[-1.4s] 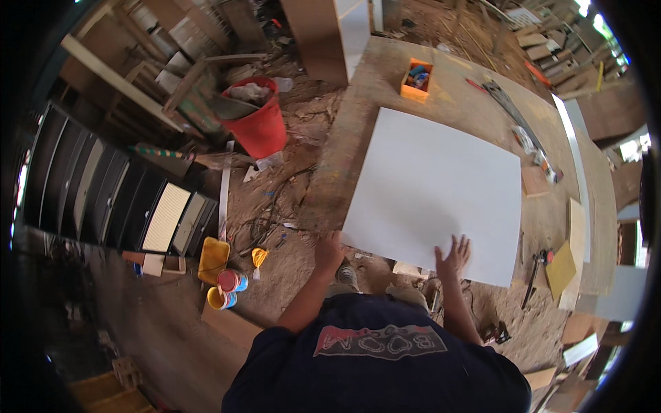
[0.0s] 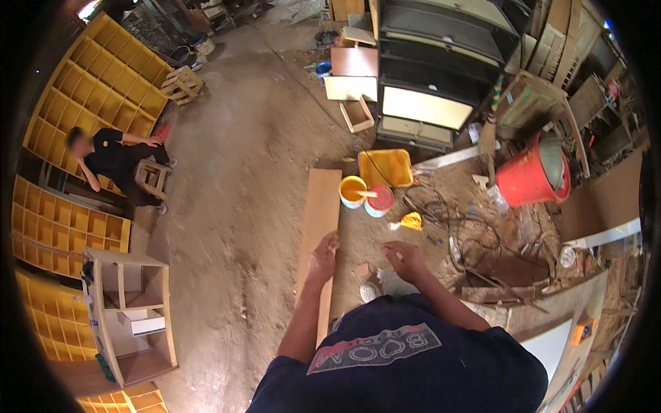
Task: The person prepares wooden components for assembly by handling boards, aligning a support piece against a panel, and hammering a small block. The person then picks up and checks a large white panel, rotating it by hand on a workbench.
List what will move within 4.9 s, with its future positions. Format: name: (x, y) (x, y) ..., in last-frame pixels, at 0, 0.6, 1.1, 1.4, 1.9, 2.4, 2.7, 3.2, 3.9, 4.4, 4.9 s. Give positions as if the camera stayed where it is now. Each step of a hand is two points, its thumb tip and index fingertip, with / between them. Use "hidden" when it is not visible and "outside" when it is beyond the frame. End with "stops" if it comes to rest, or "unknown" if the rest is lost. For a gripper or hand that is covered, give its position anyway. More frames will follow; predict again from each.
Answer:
left hand: (334, 245)/(333, 231) (259, 143)/(272, 145) (223, 74)/(239, 77) (231, 51)/(243, 56) (233, 14)/(231, 14) outside outside outside outside outside outside
right hand: (387, 252)/(385, 247) (277, 148)/(279, 146) (237, 78)/(240, 77) (235, 54)/(240, 55) (232, 19)/(235, 22) outside outside outside outside outside outside

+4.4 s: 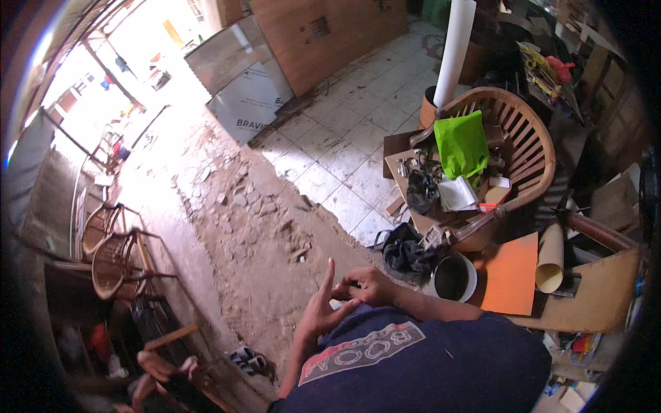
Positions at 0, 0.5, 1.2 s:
left hand: (355, 299)/(326, 259) (330, 123)/(321, 95) (360, 16)/(362, 10)
right hand: (343, 291)/(344, 290) (321, 111)/(323, 115) (357, 16)/(357, 18)

